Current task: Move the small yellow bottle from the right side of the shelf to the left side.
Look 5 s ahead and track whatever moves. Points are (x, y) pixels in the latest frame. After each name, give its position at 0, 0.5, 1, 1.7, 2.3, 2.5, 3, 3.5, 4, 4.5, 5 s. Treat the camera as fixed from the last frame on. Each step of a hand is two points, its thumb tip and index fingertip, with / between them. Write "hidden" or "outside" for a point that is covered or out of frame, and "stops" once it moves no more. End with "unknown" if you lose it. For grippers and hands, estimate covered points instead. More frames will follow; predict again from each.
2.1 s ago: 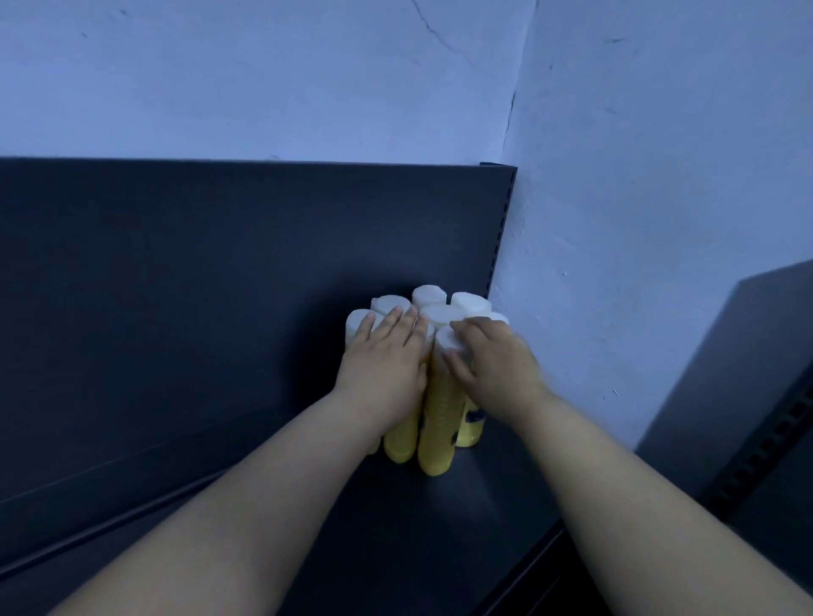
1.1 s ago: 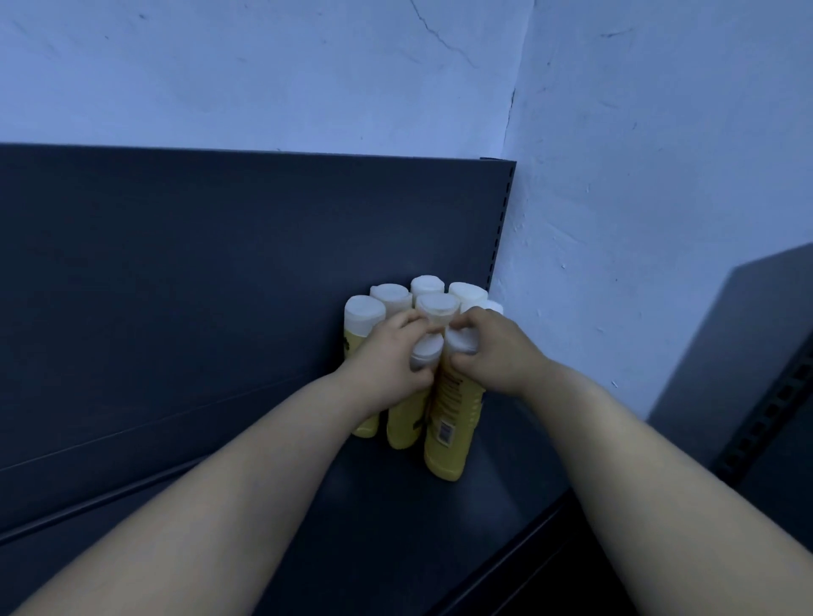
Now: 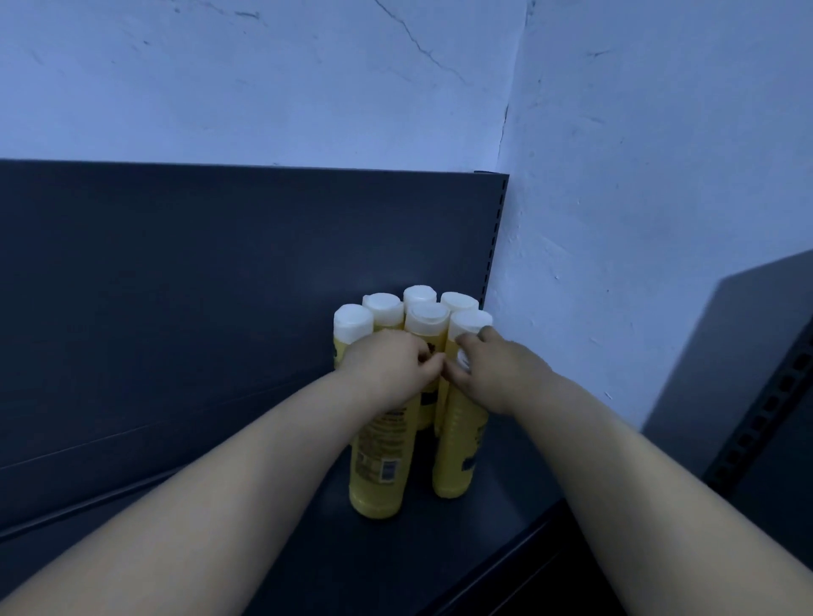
small yellow bottle with white cap: (384, 442) (382, 445) (370, 437) (325, 481) hidden hidden hidden hidden hidden hidden hidden
small yellow bottle with white cap: (462, 427) (477, 430) (473, 430) (420, 454) outside hidden outside outside outside outside hidden
left hand: (444, 350)/(421, 375) (404, 396)/(437, 371) (413, 373)/(389, 361) (376, 400)/(360, 393) unknown
right hand: (440, 357)/(459, 343) (449, 354)/(489, 354) (446, 353)/(469, 353) (385, 439)/(398, 433) outside unknown

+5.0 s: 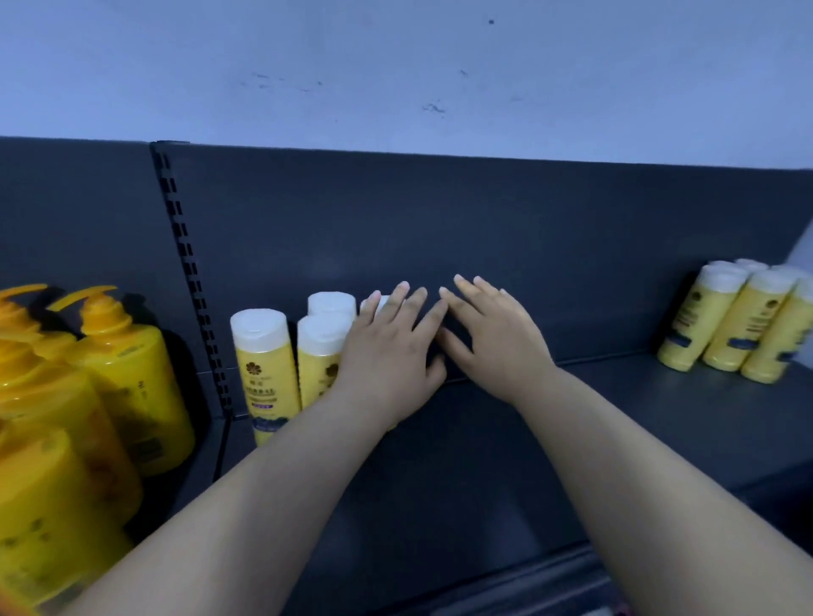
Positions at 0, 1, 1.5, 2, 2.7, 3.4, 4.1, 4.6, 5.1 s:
small yellow bottle with white cap: (750, 320) (750, 320) (750, 320) (750, 320) (751, 320) (747, 328) (766, 353) (787, 350) (727, 412)
small yellow bottle with white cap: (785, 331) (785, 331) (785, 331) (785, 331) (787, 334) (805, 334) outside outside (761, 391)
left hand: (442, 349)/(440, 290) outside outside/(785, 329) (768, 361)/(740, 333) (810, 290)/outside (808, 294)/(807, 278) outside outside (774, 326)/(735, 347)
right hand: (438, 325)/(443, 289) outside (812, 365)/(807, 321) (777, 339)/(773, 306) (804, 287)/(808, 285) outside outside outside (763, 330)/(747, 336)

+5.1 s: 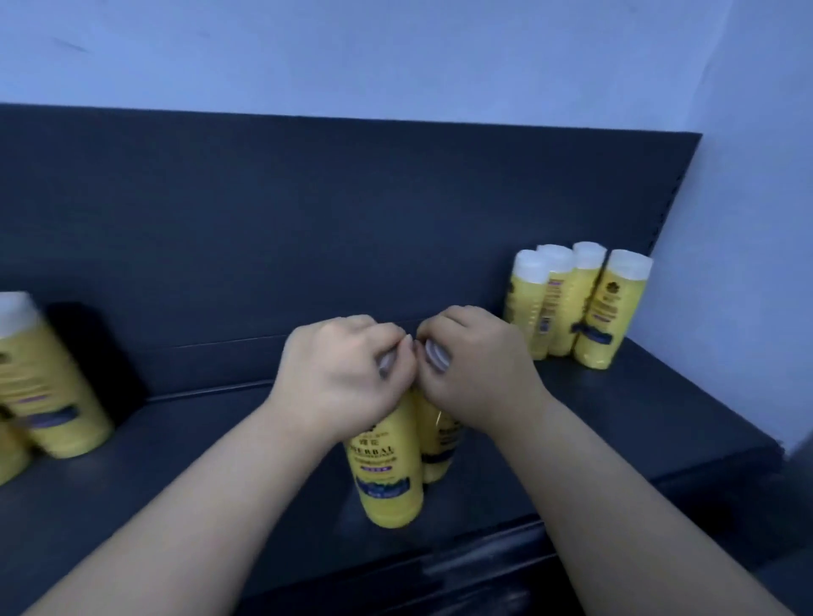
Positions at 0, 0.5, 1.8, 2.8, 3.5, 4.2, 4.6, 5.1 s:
small yellow bottle with white cap: (385, 447) outside outside outside outside stops
small yellow bottle with white cap: (436, 419) outside outside outside outside stops
left hand: (408, 334)/(390, 360) outside outside outside outside outside/(444, 508) (500, 606)/(497, 498) (450, 412)/(450, 360)
right hand: (416, 337)/(423, 344) outside outside outside outside outside/(488, 495) (520, 595)/(544, 496) (483, 401)/(501, 352)

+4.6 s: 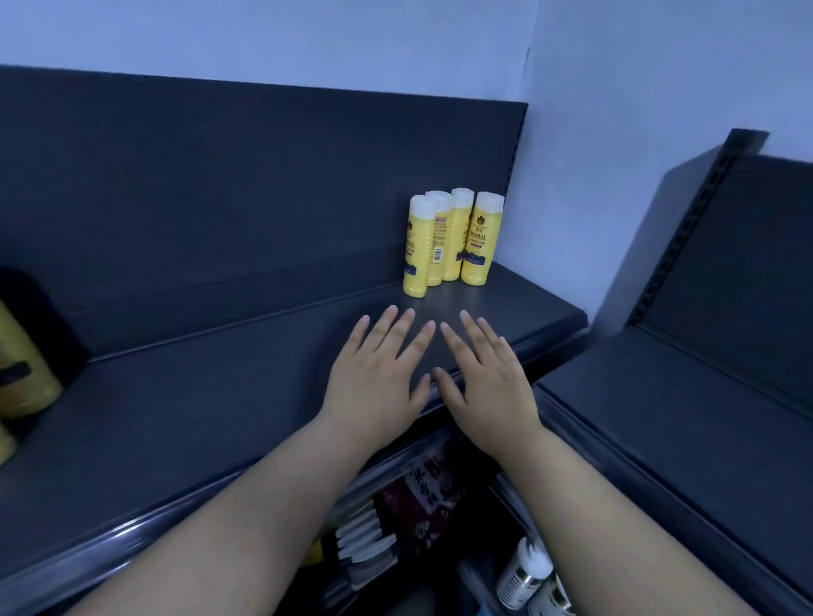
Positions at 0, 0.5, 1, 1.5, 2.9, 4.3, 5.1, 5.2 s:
small yellow bottle with white cap: (418, 246) (418, 246) (418, 246) (421, 251) (403, 264) outside outside outside
small yellow bottle with white cap: (437, 239) (437, 239) (437, 239) (437, 239) (443, 253) (102, 405) (74, 393) (73, 393)
left hand: (427, 376)/(418, 332) (382, 301)/(376, 272) (382, 256)/(392, 222) (425, 220)/(442, 195) (424, 208)/(415, 204) outside outside outside
right hand: (436, 367)/(445, 326) (403, 292)/(411, 260) (435, 244)/(444, 220) (449, 206)/(450, 185) (433, 204)/(439, 208) (16, 329)/(48, 338) outside outside

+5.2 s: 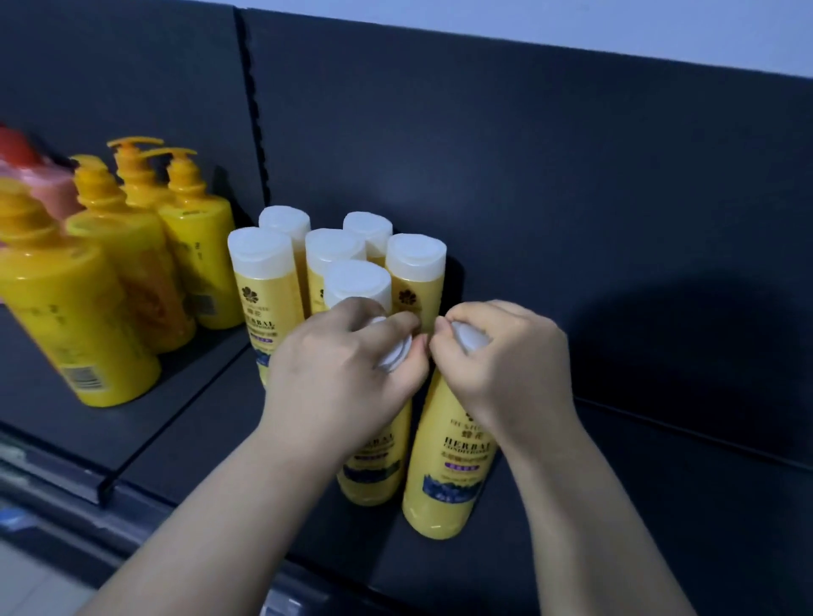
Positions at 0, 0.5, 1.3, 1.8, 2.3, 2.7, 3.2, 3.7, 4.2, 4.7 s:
small yellow bottle with white cap: (377, 429) (283, 379) (296, 353) stops
small yellow bottle with white cap: (453, 439) (418, 391) (408, 366) (415, 364) stops
left hand: (422, 330)/(416, 318) (305, 319)/(311, 312) (312, 265)/(300, 277) (320, 297)/(337, 261) outside/(808, 490) outside outside outside outside outside
right hand: (444, 318)/(446, 331) (403, 289)/(409, 292) (409, 261)/(405, 273) (360, 268)/(412, 239) outside unknown

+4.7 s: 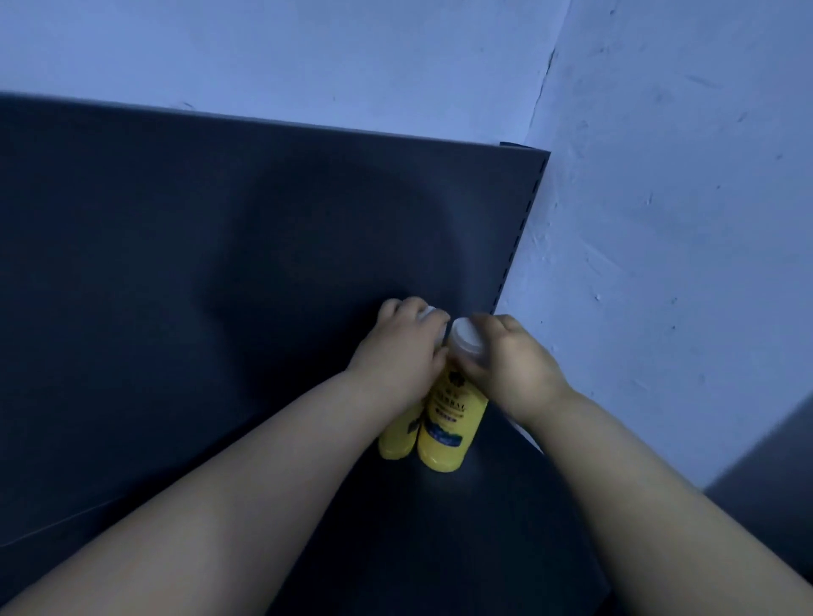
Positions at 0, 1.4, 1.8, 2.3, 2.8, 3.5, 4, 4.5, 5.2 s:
small yellow bottle with white cap: (409, 387) (415, 446) (340, 558) hidden hidden hidden hidden hidden hidden
small yellow bottle with white cap: (455, 400) (480, 455) (422, 575) hidden hidden hidden hidden hidden hidden
left hand: (446, 342)/(446, 306) (464, 422)/(457, 359) (382, 576)/(377, 469) unknown
right hand: (452, 350)/(472, 312) (473, 366)/(494, 365) (379, 503)/(410, 473) unknown

